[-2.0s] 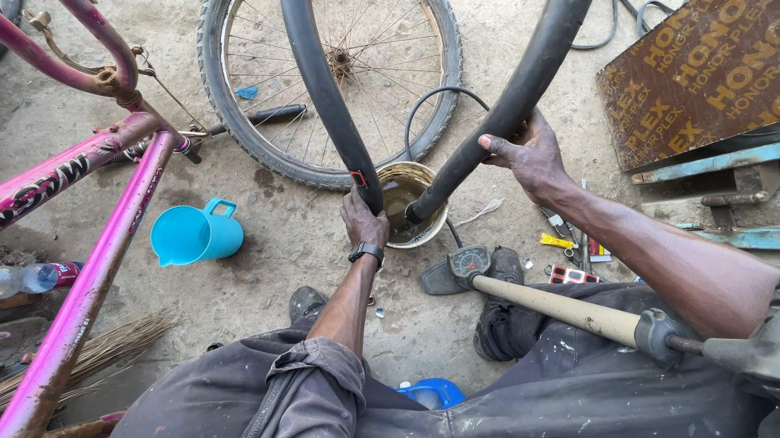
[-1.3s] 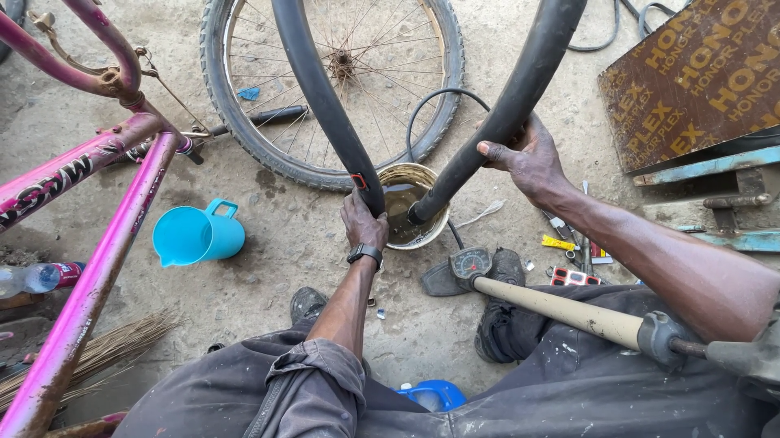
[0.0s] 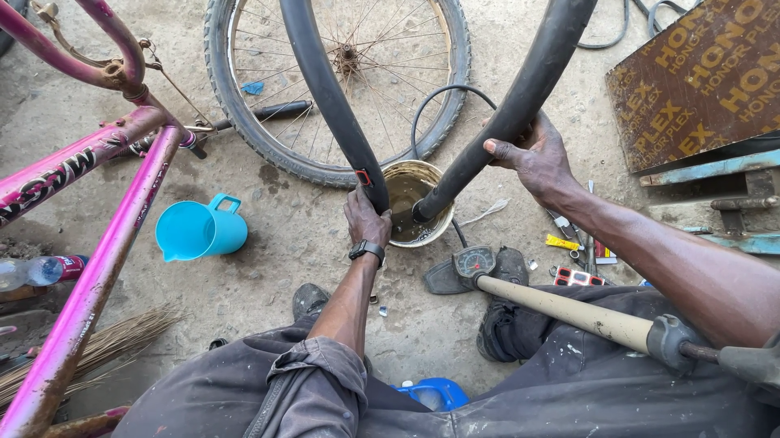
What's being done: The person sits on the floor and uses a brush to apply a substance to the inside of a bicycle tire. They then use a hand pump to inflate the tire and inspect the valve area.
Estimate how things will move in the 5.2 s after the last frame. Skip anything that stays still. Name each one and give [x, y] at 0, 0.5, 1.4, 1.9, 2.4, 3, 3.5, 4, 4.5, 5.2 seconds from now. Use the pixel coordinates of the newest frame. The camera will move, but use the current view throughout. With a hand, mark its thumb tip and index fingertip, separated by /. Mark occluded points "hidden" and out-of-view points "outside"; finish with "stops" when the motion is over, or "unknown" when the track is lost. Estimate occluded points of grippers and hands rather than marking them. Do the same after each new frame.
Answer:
black bicycle inner tube: [360, 161] [356, 157] [354, 161] [345, 164] [353, 164] [349, 179] [356, 174] [335, 202] [423, 195] [421, 215]
left hand: [390, 213]/[361, 186] [370, 207]/[370, 213] [427, 228]/[423, 208] [442, 217]/[438, 190] [440, 209]/[437, 180] [452, 220]/[449, 189] [418, 223]/[420, 221] [378, 209]/[379, 202] [313, 214]/[332, 181] [408, 254]/[403, 208]
right hand: [486, 141]/[504, 117] [486, 138]/[508, 110] [495, 123]/[518, 98] [505, 129]/[519, 79] [767, 291]/[733, 250] [442, 235]/[458, 210] [451, 221]/[469, 197] [467, 202]/[476, 195] [498, 159]/[499, 159] [464, 167]/[473, 164]

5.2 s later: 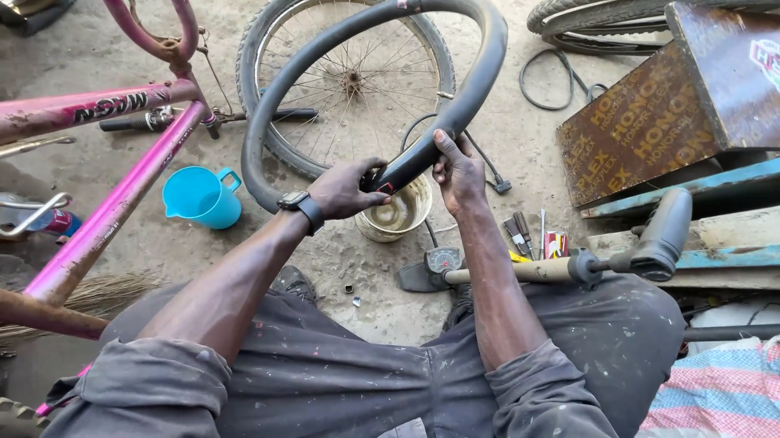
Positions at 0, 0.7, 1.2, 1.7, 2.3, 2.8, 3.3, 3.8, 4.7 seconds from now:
right hand: [440, 132]/[447, 135] [402, 204]/[399, 198] [389, 215]/[391, 217] [415, 231]/[418, 232] [415, 212]/[418, 215] [409, 218]/[410, 216] [413, 212]/[411, 212] [429, 209]/[425, 205] [425, 209]/[413, 203]

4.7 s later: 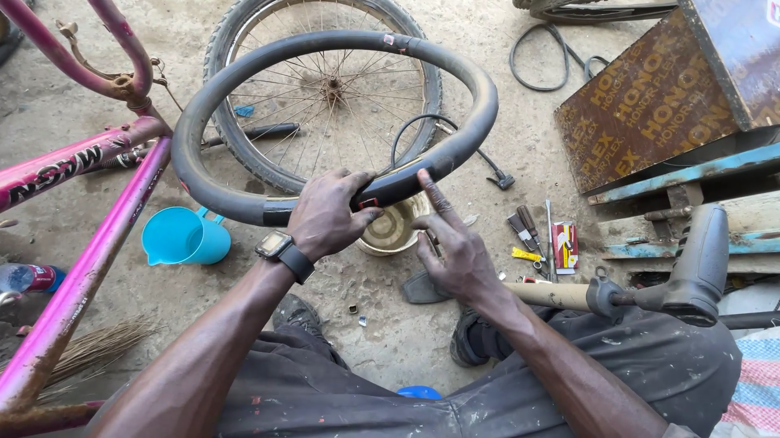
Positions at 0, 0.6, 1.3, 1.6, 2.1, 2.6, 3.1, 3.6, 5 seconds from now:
black bicycle inner tube: [392, 189] [388, 184] [384, 178] [383, 177] [382, 176] [378, 174] stops
left hand: [374, 214]/[373, 176] [372, 209]/[369, 174] [370, 203]/[361, 175] stops
right hand: [419, 233]/[406, 228] [421, 230]/[408, 226] [426, 224]/[411, 212] [414, 234]/[400, 224] [421, 221]/[404, 210] [398, 232]/[383, 227] [400, 229]/[385, 224] [404, 227]/[389, 222] [413, 234]/[387, 231]

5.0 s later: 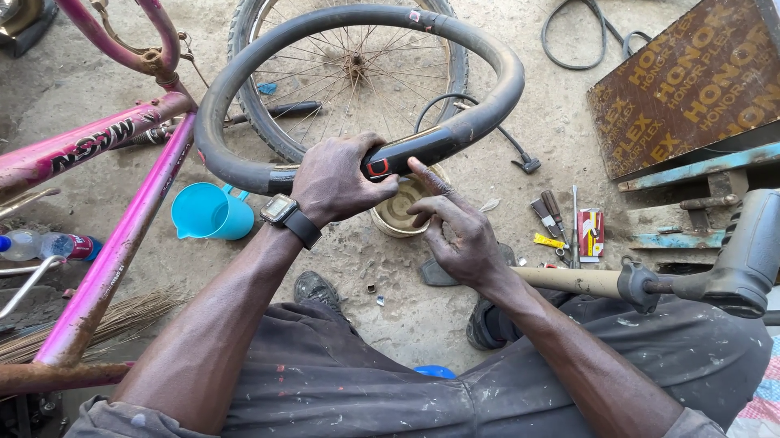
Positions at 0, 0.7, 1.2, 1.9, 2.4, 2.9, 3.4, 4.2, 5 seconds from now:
left hand: [392, 181]/[382, 152] [393, 182]/[383, 152] [394, 182]/[383, 153] [396, 186]/[386, 153] [393, 184]/[379, 121] [400, 176]/[383, 161] [398, 176]/[381, 162] [395, 189]/[381, 158] [396, 185]/[382, 154]

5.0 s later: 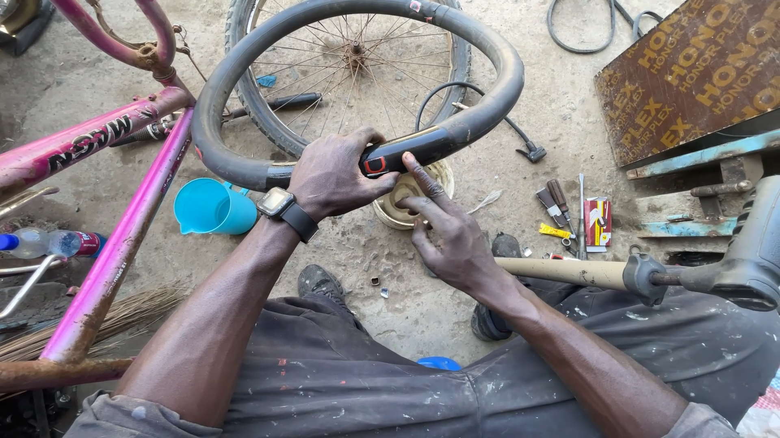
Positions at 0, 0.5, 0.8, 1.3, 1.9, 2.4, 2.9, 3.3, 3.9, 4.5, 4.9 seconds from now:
black bicycle inner tube: [392, 155] [395, 155] [395, 156] [393, 154] [393, 158] [406, 160] [413, 157] [419, 156] [415, 157] stops
left hand: [392, 179]/[378, 148] [393, 179]/[377, 151] [393, 179]/[377, 153] [396, 173]/[377, 162] [395, 179]/[377, 167] [405, 178]/[385, 165] [412, 180]/[389, 164] [415, 179]/[391, 167] [413, 179]/[394, 166] stops
right hand: [420, 222]/[396, 205] [438, 206]/[421, 189] [434, 211]/[410, 196] [435, 211]/[406, 197] [428, 214]/[399, 198] [436, 221]/[411, 202] [434, 233]/[421, 200] [436, 233]/[426, 196] [436, 232]/[421, 191] [434, 225]/[411, 195] [438, 222]/[418, 202]

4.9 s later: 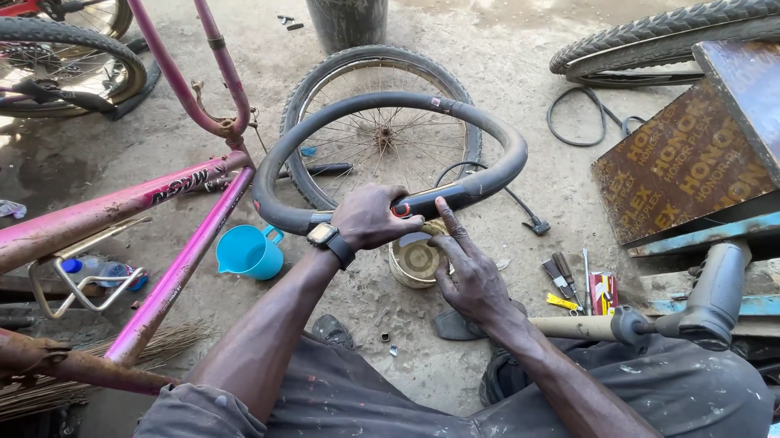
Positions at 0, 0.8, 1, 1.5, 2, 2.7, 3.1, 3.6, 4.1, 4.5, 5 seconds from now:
black bicycle inner tube: [420, 203] [420, 208] [421, 208] [421, 211] [421, 218] [423, 226] [423, 216] [423, 213] [427, 208] stops
left hand: [421, 222]/[404, 210] [421, 226]/[406, 211] [421, 227]/[406, 212] [421, 231]/[404, 214] [422, 237]/[404, 221] [422, 243]/[403, 228] [421, 235]/[400, 220] [420, 230]/[401, 220] [424, 225]/[402, 223] [425, 227]/[406, 215] [420, 226]/[401, 214]
right hand: [444, 262]/[427, 244] [429, 276]/[424, 256] [429, 276]/[424, 255] [426, 279]/[421, 257] [428, 282]/[424, 260] [419, 298]/[416, 269] [421, 293]/[420, 264] [418, 290]/[417, 261] [421, 285]/[420, 256] [421, 281]/[419, 256] [424, 275]/[421, 251]

